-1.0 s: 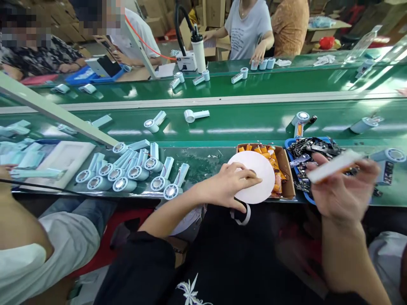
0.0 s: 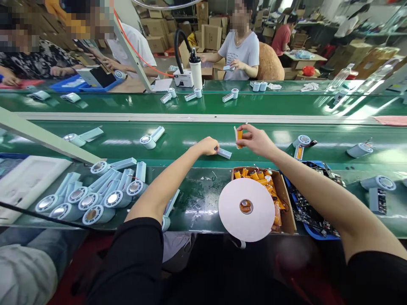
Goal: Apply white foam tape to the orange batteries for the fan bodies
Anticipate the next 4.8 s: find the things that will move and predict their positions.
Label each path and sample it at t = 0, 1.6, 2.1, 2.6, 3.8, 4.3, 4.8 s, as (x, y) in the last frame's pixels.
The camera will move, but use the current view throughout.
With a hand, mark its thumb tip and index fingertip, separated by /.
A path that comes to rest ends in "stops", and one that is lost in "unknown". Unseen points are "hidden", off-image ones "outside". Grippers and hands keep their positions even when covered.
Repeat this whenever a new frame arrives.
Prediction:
white foam tape roll: (246, 208) (234, 202) (215, 203) (217, 214) (236, 221) (255, 209) (255, 209)
orange battery: (239, 137) (261, 158) stops
orange battery: hidden hidden hidden (262, 222) (295, 235) (321, 225) (348, 215)
light blue fan body: (218, 151) (250, 152) stops
light blue fan body: (169, 212) (169, 212) (169, 212) (169, 212) (169, 212) (163, 218) (227, 152)
left hand: (216, 154)/(217, 152) (237, 239)/(239, 215) (212, 233)/(213, 213) (216, 244)/(215, 226) (252, 256)/(242, 234) (206, 212)/(202, 198) (215, 155)/(221, 157)
right hand: (238, 142)/(238, 131) (262, 267)/(252, 240) (243, 304)/(247, 289) (265, 230)/(265, 224) (297, 239)/(295, 222) unknown

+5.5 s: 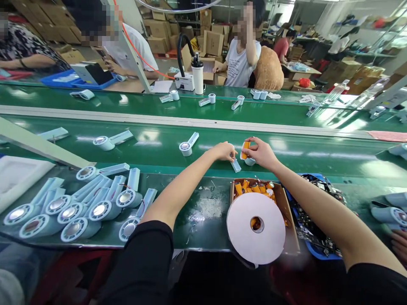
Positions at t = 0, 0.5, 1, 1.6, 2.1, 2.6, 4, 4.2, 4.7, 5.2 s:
white foam tape roll: (256, 227) (256, 227) (256, 227) (256, 227) (256, 227) (256, 227) (209, 215) (206, 219) (221, 228) (226, 233)
orange battery: (245, 150) (242, 158) (244, 160) hidden hidden hidden (310, 200) stops
light blue fan body: (233, 160) (236, 159) (239, 159) (246, 157) (246, 153) (249, 154) (281, 157) stops
light blue fan body: (188, 145) (188, 145) (188, 145) (188, 145) (163, 149) hidden (189, 198) stops
light blue fan body: (111, 141) (111, 141) (111, 141) (111, 141) (111, 141) hidden (200, 196) stops
left hand: (231, 160)/(232, 160) (239, 152)/(235, 150) (243, 151)/(239, 150) (241, 148)/(240, 140) (172, 152)/(169, 147) unknown
right hand: (240, 149)/(243, 143) (239, 160)/(240, 154) (241, 160)/(244, 154) (242, 163)/(244, 161) (247, 157)/(247, 157) (251, 157)/(250, 158) outside (260, 250)/(257, 239) (309, 267)/(294, 221) (293, 250)/(294, 248)

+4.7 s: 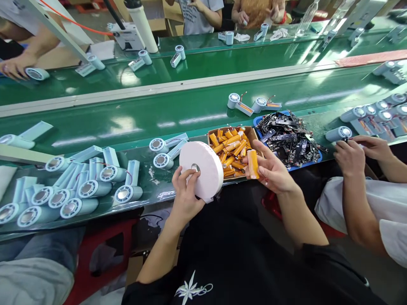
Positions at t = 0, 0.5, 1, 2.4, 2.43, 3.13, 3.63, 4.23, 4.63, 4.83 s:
white foam tape roll: (200, 170) (206, 173) (205, 164) (229, 157) (229, 157) (229, 157) (229, 157) (230, 151) (200, 159) (173, 172)
orange battery: (252, 164) (258, 164) (246, 158) (210, 94) (209, 93) (194, 111) (200, 115) (219, 121) stops
light blue fan body: (165, 143) (165, 143) (165, 143) (188, 117) (187, 117) (191, 115) (196, 112) (211, 119) stops
left hand: (203, 190)/(200, 174) (204, 189)/(210, 177) (207, 181)/(212, 169) (186, 123)/(191, 122) (187, 123)/(192, 122) (197, 111)/(199, 110) (200, 109)/(202, 107) (222, 183)/(231, 162) (205, 183)/(199, 167) (196, 186)/(175, 168)
right hand: (261, 168)/(254, 144) (252, 162)/(255, 163) (238, 170)/(238, 156) unknown

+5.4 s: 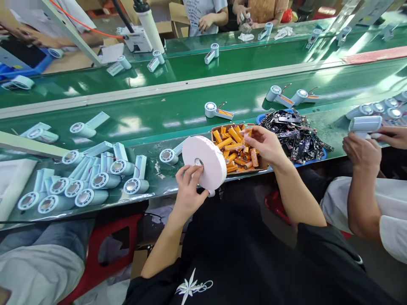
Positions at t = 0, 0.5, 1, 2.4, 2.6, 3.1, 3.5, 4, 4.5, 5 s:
white foam tape roll: (203, 162) (208, 160) (211, 159) (230, 151) (230, 151) (230, 151) (230, 151) (230, 151) (230, 151) (208, 145)
orange battery: (247, 136) (242, 152) (246, 156) (219, 97) (197, 104) (195, 116) (201, 115) (211, 111) (227, 107) (227, 107)
light blue fan body: (172, 153) (172, 153) (172, 153) (188, 115) (188, 115) (192, 113) (195, 114) (198, 115) (219, 105) (219, 105)
light blue fan body: (88, 126) (88, 126) (88, 126) (88, 126) (88, 126) (88, 126) (88, 126) (124, 115) (163, 154) (163, 154)
left hand: (204, 184)/(205, 167) (203, 180)/(212, 165) (209, 179)/(220, 165) (190, 116)/(192, 117) (190, 111)/(191, 113) (199, 109)/(196, 111) (202, 109)/(199, 110) (137, 122)/(131, 117) (205, 162)/(201, 141) (211, 170)/(208, 149)
right hand: (242, 140)/(240, 134) (238, 166)/(240, 159) (241, 162)/(239, 155) (217, 102)/(220, 92) (199, 110)/(196, 102) (199, 121)/(197, 119) (203, 121)/(201, 121) (207, 121)/(205, 120) (215, 109)/(213, 108) (232, 198)/(236, 206)

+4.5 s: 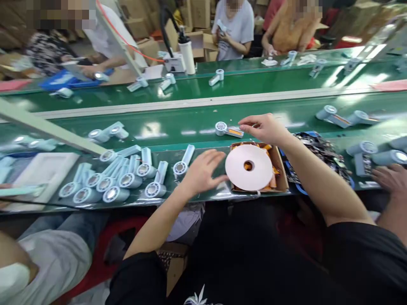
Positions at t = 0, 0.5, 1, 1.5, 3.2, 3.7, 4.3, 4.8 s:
white foam tape roll: (249, 167) (230, 159) (220, 173) (231, 179) (255, 176) stops
orange battery: hidden hidden (272, 182) (274, 183) (345, 158) (220, 131) (226, 132) (232, 132)
light blue fan body: (183, 162) (183, 162) (183, 162) (183, 162) (201, 148) (214, 135) (216, 131) (224, 132)
left hand: (224, 175)/(223, 154) (230, 184)/(231, 164) (220, 194)/(222, 177) (221, 196)/(235, 181) (197, 153)/(200, 151) (213, 131)/(215, 133) (221, 129)/(218, 127) (246, 168)/(252, 153)
right hand: (241, 127)/(239, 126) (250, 218)/(252, 227) (276, 175)/(275, 171) (284, 180)/(276, 168) (335, 164)/(366, 151) (217, 131)/(215, 126) (216, 141)/(217, 138) (275, 157)/(267, 154)

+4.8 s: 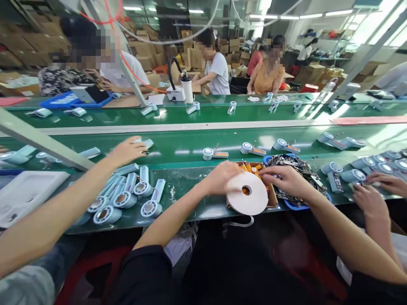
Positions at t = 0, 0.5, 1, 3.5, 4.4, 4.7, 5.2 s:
white foam tape roll: (247, 192) (231, 184) (227, 187) (247, 194) (247, 194) (247, 194) (245, 190)
orange battery: hidden hidden (256, 170) (309, 171) (223, 157) (211, 155) (211, 155)
light blue fan body: (142, 146) (142, 146) (142, 146) (195, 153) (200, 152) (201, 154) (209, 152)
left hand: (239, 185)/(243, 171) (225, 203)/(231, 183) (226, 210)/(229, 190) (188, 156)/(191, 156) (203, 149)/(201, 149) (204, 146)/(203, 144) (242, 217)/(248, 191)
right hand: (262, 173)/(256, 172) (247, 229)/(248, 235) (256, 168)/(251, 167) (290, 167)/(303, 155) (204, 160)/(201, 156) (209, 154)/(205, 151) (283, 202)/(276, 194)

